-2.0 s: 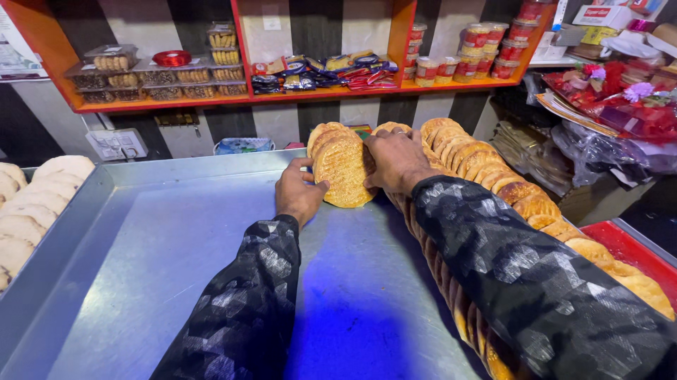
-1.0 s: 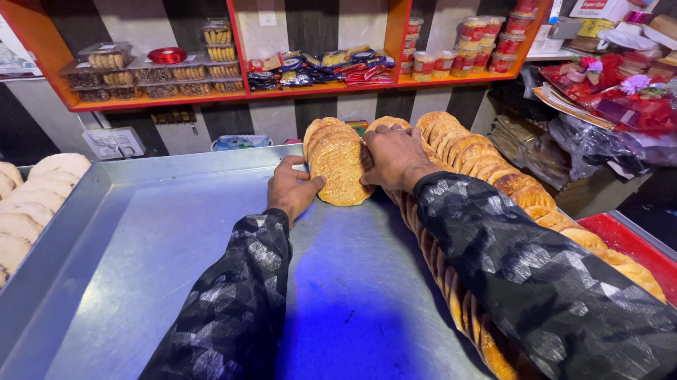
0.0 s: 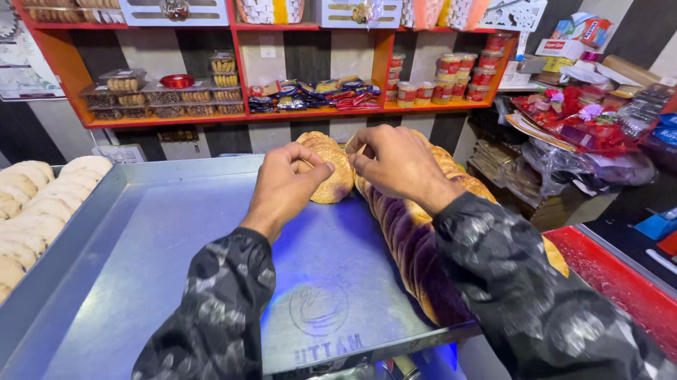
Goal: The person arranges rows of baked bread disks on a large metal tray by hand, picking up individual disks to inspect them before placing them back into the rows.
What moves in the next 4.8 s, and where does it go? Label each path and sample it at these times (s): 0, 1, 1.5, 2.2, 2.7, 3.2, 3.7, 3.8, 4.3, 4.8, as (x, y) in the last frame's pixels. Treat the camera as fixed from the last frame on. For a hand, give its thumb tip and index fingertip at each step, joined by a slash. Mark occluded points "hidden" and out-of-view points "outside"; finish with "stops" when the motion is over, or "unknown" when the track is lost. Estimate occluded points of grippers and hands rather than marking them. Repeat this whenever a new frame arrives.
left hand: (329, 171)/(324, 168) (407, 335)/(382, 331) outside unknown
right hand: (355, 156)/(352, 158) (445, 321)/(455, 310) outside unknown

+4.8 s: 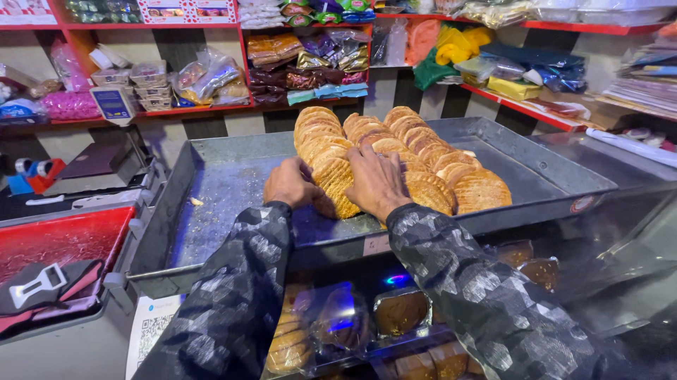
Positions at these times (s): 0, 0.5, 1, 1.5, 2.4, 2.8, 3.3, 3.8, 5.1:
round sesame bread disk: (336, 188) (334, 189) (306, 173) (303, 180) (303, 173) (306, 172) (313, 171) (325, 223) hidden
left hand: (321, 194)/(312, 179) (316, 193)/(307, 181) (307, 180)/(287, 160) (301, 175)/(278, 158) (291, 173)/(275, 151) (301, 182)/(281, 149) (302, 183)/(278, 145) (297, 242)/(264, 185) unknown
right hand: (350, 189)/(349, 161) (343, 183)/(341, 165) (322, 168)/(330, 155) (315, 179)/(320, 145) (316, 182)/(327, 148) (319, 183)/(328, 145) (324, 181)/(332, 136) (336, 243)/(347, 181) unknown

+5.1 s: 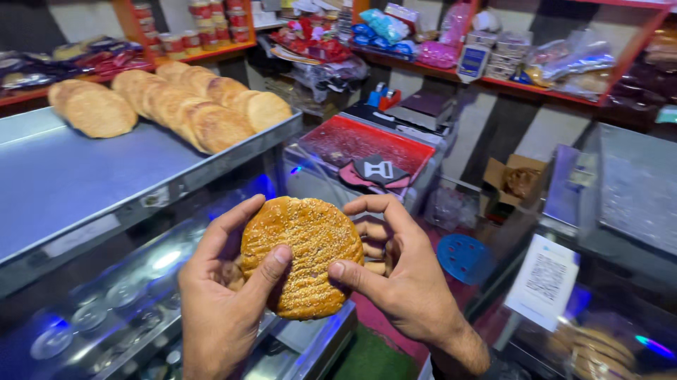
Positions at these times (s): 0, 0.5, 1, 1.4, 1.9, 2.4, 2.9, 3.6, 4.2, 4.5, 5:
round sesame bread disk: (301, 258) (126, 230) (106, 108) (113, 73) (95, 90) (104, 110) (107, 113) (111, 115) (112, 116) (112, 116) (107, 106)
left hand: (291, 250)/(262, 199) (149, 254)/(102, 203) (113, 152)/(80, 92) (110, 104)/(83, 55) (98, 109)/(66, 76) (111, 129)/(81, 104) (116, 132)/(78, 122) (119, 135)/(76, 120) (120, 136)/(71, 126) (117, 134)/(68, 127) (89, 113)/(66, 107)
right hand: (327, 266)/(345, 215) (176, 246)/(186, 178) (149, 150)/(130, 94) (142, 106)/(118, 59) (123, 110)/(97, 74) (135, 121)/(114, 97) (134, 123)/(116, 102) (134, 122)/(125, 102) (132, 115)/(131, 102) (131, 116)/(129, 100) (115, 92)/(110, 86)

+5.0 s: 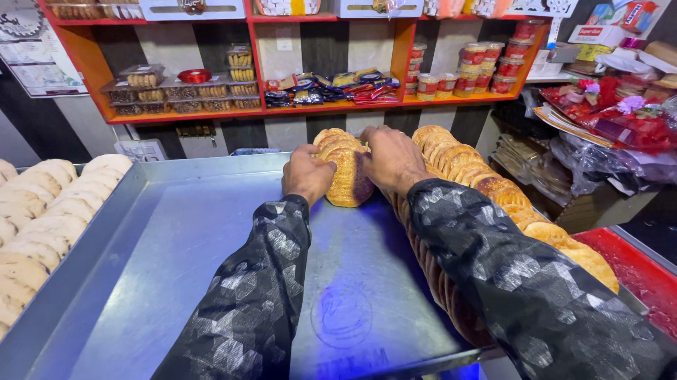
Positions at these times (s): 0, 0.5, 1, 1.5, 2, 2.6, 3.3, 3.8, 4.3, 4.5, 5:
left hand: (333, 166)/(319, 152) (352, 181)/(350, 167) (410, 286)/(412, 260) (398, 352)/(394, 310) outside unknown
right hand: (365, 154)/(363, 144) (383, 152)/(377, 142) (443, 237)/(424, 224) (478, 336)/(480, 308) outside unknown

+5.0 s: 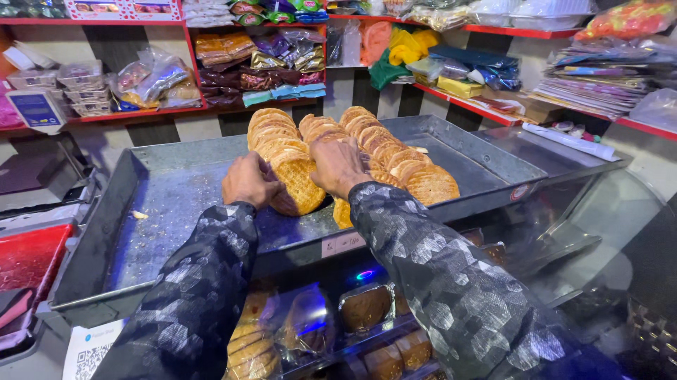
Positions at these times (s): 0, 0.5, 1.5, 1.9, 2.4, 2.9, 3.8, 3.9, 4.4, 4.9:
round sesame bread disk: (297, 187) (293, 188) (279, 174) (279, 177) (281, 177) (286, 180) (300, 189) (305, 204) (326, 301) outside
left hand: (281, 184)/(266, 173) (278, 194)/(268, 181) (271, 177)/(253, 151) (272, 174)/(258, 147) (275, 180)/(258, 151) (282, 186)/(268, 151) (284, 194)/(260, 151) (288, 209)/(263, 161) (304, 301)/(256, 245) outside/(144, 348)
right hand: (313, 173)/(316, 166) (301, 175)/(306, 165) (291, 172)/(298, 145) (279, 178)/(285, 141) (281, 175)/(289, 143) (289, 179)/(296, 145) (307, 191)/(313, 136) (311, 208)/(319, 151) (337, 304)/(344, 238) outside/(257, 301)

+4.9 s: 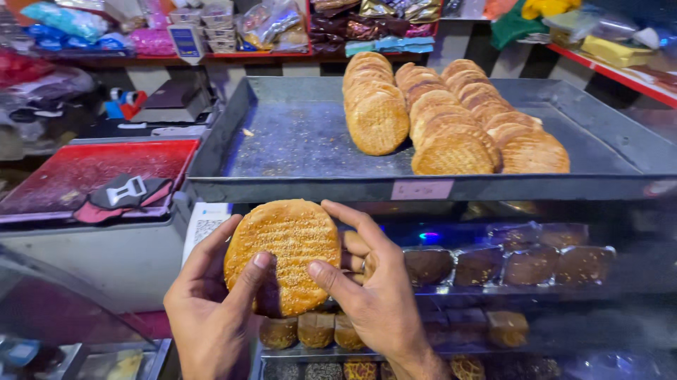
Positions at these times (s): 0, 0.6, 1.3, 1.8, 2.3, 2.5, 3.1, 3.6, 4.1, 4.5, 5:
round sesame bread disk: (284, 256) (10, 344) outside outside outside outside outside outside outside outside outside
left hand: (264, 254)/(237, 220) (2, 362)/outside outside unknown
right hand: (308, 266)/(323, 207) (11, 361)/(31, 262) outside outside outside outside outside outside outside outside outside

